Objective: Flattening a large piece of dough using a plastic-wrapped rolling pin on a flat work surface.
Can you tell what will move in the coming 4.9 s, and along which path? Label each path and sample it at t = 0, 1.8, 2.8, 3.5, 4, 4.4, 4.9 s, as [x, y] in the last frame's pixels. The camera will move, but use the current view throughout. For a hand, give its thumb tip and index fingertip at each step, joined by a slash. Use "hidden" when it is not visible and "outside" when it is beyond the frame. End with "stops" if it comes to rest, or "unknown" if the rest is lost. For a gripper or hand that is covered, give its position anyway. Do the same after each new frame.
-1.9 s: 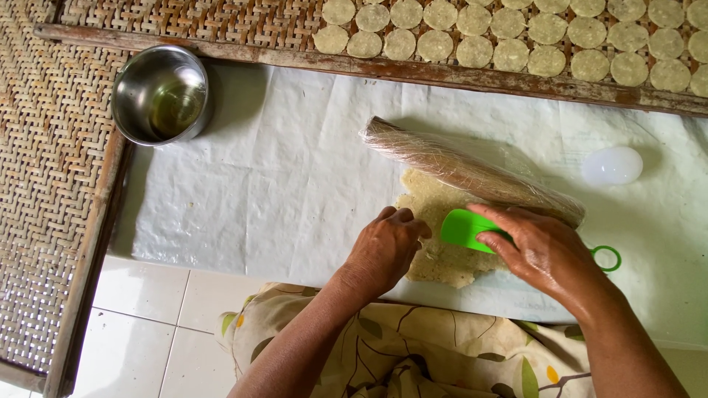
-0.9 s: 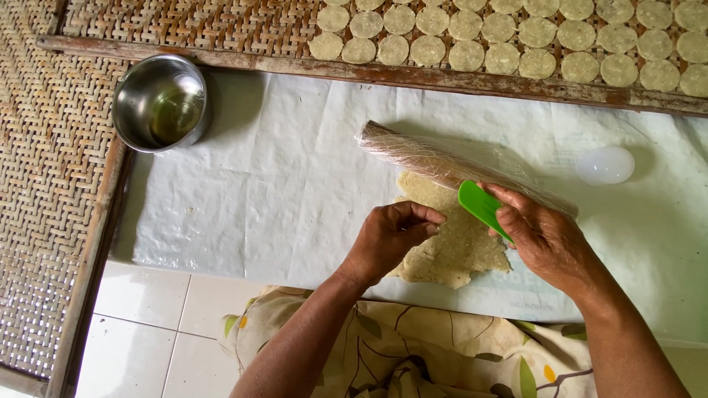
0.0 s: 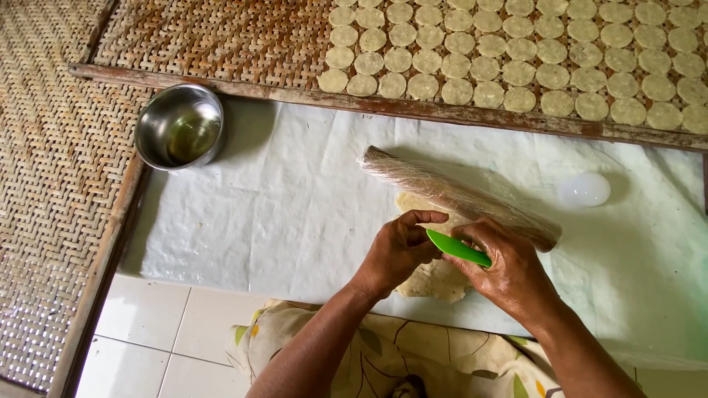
green plastic spatula: [470, 253] hidden [667, 234] stops
plastic-wrapped wooden rolling pin: [460, 199] [460, 199] [454, 188] [432, 271] [434, 265] [448, 240] [451, 222]
large piece of pale yellow dough: [434, 248] [434, 248] [434, 248] [434, 248] [435, 228] [439, 237] [450, 236]
left hand: [442, 247]/[444, 217] [398, 190]/[407, 231] [414, 189]/[402, 184] [410, 254]/[390, 246] [392, 245]/[388, 231] [403, 197]/[403, 184] [412, 180]/[422, 135]
right hand: [448, 253]/[450, 238] outside [492, 234]/[497, 174] [474, 301]/[470, 253] [478, 252]/[473, 223] [490, 213]/[489, 202] [484, 188]/[484, 169]

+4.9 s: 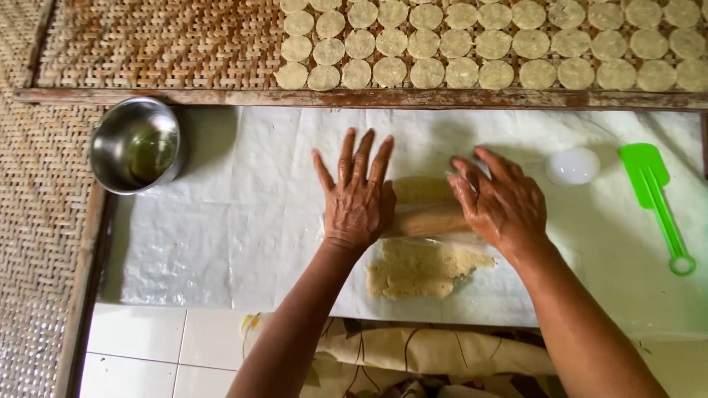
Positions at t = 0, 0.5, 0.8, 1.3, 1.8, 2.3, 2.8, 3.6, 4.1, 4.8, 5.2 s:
plastic-wrapped wooden rolling pin: [429, 221] [434, 269] [436, 256] [424, 233] [426, 207] [419, 168] [425, 179] [425, 209] [434, 237] [446, 277] [433, 234]
large piece of pale yellow dough: [426, 239] [421, 242] [424, 259] [421, 262] [421, 253] [416, 229] [420, 239] [423, 232] [429, 240] [433, 242] [426, 240]
left hand: [383, 184]/[386, 138] [398, 279]/[382, 240] [398, 272]/[395, 224] [396, 216]/[379, 170] [391, 182]/[382, 137] [385, 136]/[379, 86] [389, 148]/[373, 93] [389, 199]/[368, 164] [392, 241]/[375, 197] [398, 315]/[381, 265] [398, 239]/[372, 193]
right hand: [459, 182]/[458, 161] [473, 278]/[475, 238] [481, 267]/[477, 223] [462, 213]/[462, 180] [462, 179]/[462, 140] [452, 127]/[459, 89] [449, 140]/[458, 96] [468, 195]/[469, 158] [474, 229]/[480, 188] [473, 305]/[501, 253] [458, 230]/[480, 185]

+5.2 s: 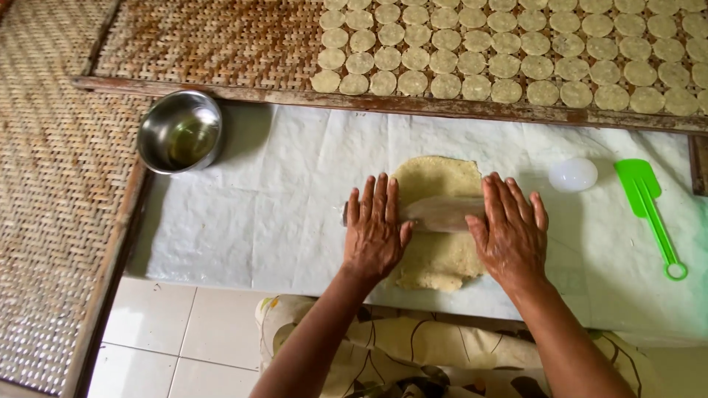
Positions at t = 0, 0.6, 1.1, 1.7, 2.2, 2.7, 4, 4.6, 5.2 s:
plastic-wrapped wooden rolling pin: [445, 214] [442, 167] [446, 153] [446, 190] [459, 212] [447, 244] [453, 202] [452, 221] [462, 233]
large piece of pale yellow dough: [438, 223] [432, 220] [434, 213] [440, 214] [448, 204] [437, 210] [441, 215] [443, 224] [452, 199]
left hand: [412, 224]/[392, 181] [412, 138]/[417, 94] [403, 101]/[412, 62] [408, 191]/[388, 157] [403, 236]/[395, 196] [399, 253]/[392, 215] [393, 160]/[408, 116] [402, 193]/[401, 146] [409, 246]/[407, 206]
right hand: [466, 217]/[487, 179] [467, 126]/[474, 100] [462, 102]/[468, 77] [458, 194]/[479, 152] [476, 237]/[494, 197] [491, 267]/[489, 223] [486, 160]/[492, 143] [480, 193]/[484, 167] [490, 247]/[504, 205]

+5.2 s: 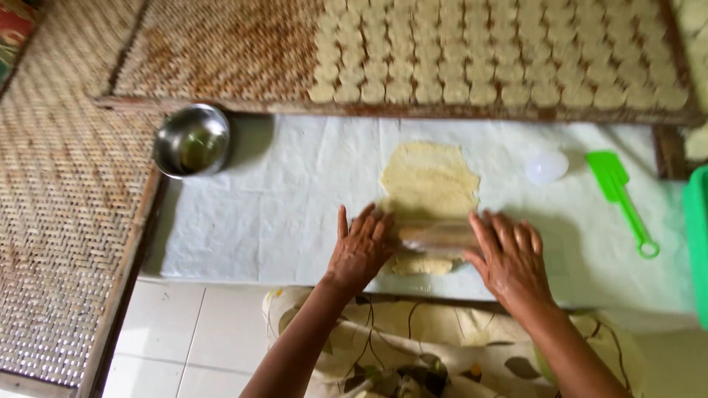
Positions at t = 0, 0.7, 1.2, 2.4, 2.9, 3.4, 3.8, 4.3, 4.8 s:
plastic-wrapped wooden rolling pin: [440, 237] [427, 213] [426, 183] [429, 207] [436, 222] [430, 229] [431, 252] [434, 259] [432, 261]
large piece of pale yellow dough: [429, 207] [421, 232] [418, 222] [421, 223] [424, 216] [420, 227] stops
left hand: [393, 252]/[389, 215] [395, 203]/[378, 175] [390, 156]/[385, 120] [384, 214]/[372, 179] [388, 253]/[378, 212] [386, 182]/[376, 147] [380, 231]/[378, 189] [383, 244]/[377, 208] [382, 251]/[374, 215]
right hand: [466, 249]/[474, 209] [456, 201]/[459, 173] [448, 150]/[454, 125] [458, 204]/[465, 171] [453, 250]/[474, 208] [449, 191]/[448, 160] [456, 226]/[454, 199] [466, 237]/[459, 207] [468, 243]/[465, 214]

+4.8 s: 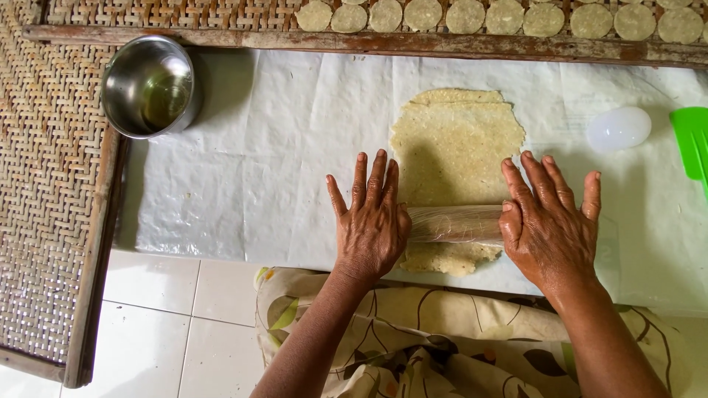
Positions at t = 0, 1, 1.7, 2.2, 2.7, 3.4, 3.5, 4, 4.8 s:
plastic-wrapped wooden rolling pin: [461, 223] [461, 232] [462, 139] [470, 162] [473, 198] [459, 214] [459, 222] [456, 224] [462, 229]
large piece of pale yellow dough: [455, 181] [450, 174] [445, 166] [454, 178] [454, 176] [450, 180] [452, 182] [451, 169] [453, 177]
left hand: [399, 209]/[390, 162] [400, 230]/[386, 183] [390, 75]/[387, 18] [390, 115]/[390, 48] [404, 182]/[388, 140] [397, 153]/[382, 102] [394, 165]/[382, 111] [383, 187]/[391, 132] [416, 223]/[389, 177]
right hand: [511, 203]/[511, 163] [491, 242]/[524, 193] [476, 80]/[490, 53] [482, 117]/[490, 78] [492, 187]/[499, 146] [500, 161]/[504, 125] [499, 173]/[502, 136] [502, 194]/[508, 154] [488, 237]/[507, 189]

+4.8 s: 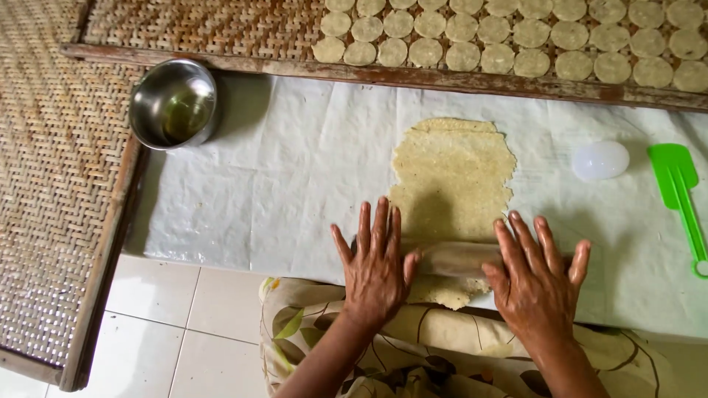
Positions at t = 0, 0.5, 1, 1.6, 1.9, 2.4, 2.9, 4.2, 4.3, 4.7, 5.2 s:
plastic-wrapped wooden rolling pin: [460, 259] [455, 193] [462, 222] [458, 256] [456, 252] [452, 208] [457, 179] [467, 142] [467, 151] [469, 172] [468, 190]
large piece of pale yellow dough: [451, 210] [443, 203] [451, 218] [447, 221] [445, 218] [443, 224] [444, 223] [446, 218] [446, 223] [451, 220] [449, 208]
left hand: [417, 251]/[393, 207] [395, 143]/[394, 95] [410, 190]/[400, 144] [409, 268]/[396, 221] [397, 272]/[398, 231] [421, 206]/[399, 170] [405, 150]/[410, 106] [396, 97]/[437, 55] [420, 100]/[430, 64] [432, 151]/[413, 107] [426, 217]/[407, 170]
right hand: [484, 266]/[501, 223] [475, 146]/[486, 119] [474, 201]/[485, 164] [481, 275]/[482, 233] [488, 278]/[485, 234] [470, 212]/[481, 179] [481, 143]/[482, 120] [477, 85]/[493, 48] [475, 100]/[492, 69] [481, 151]/[497, 109] [473, 223]/[507, 176]

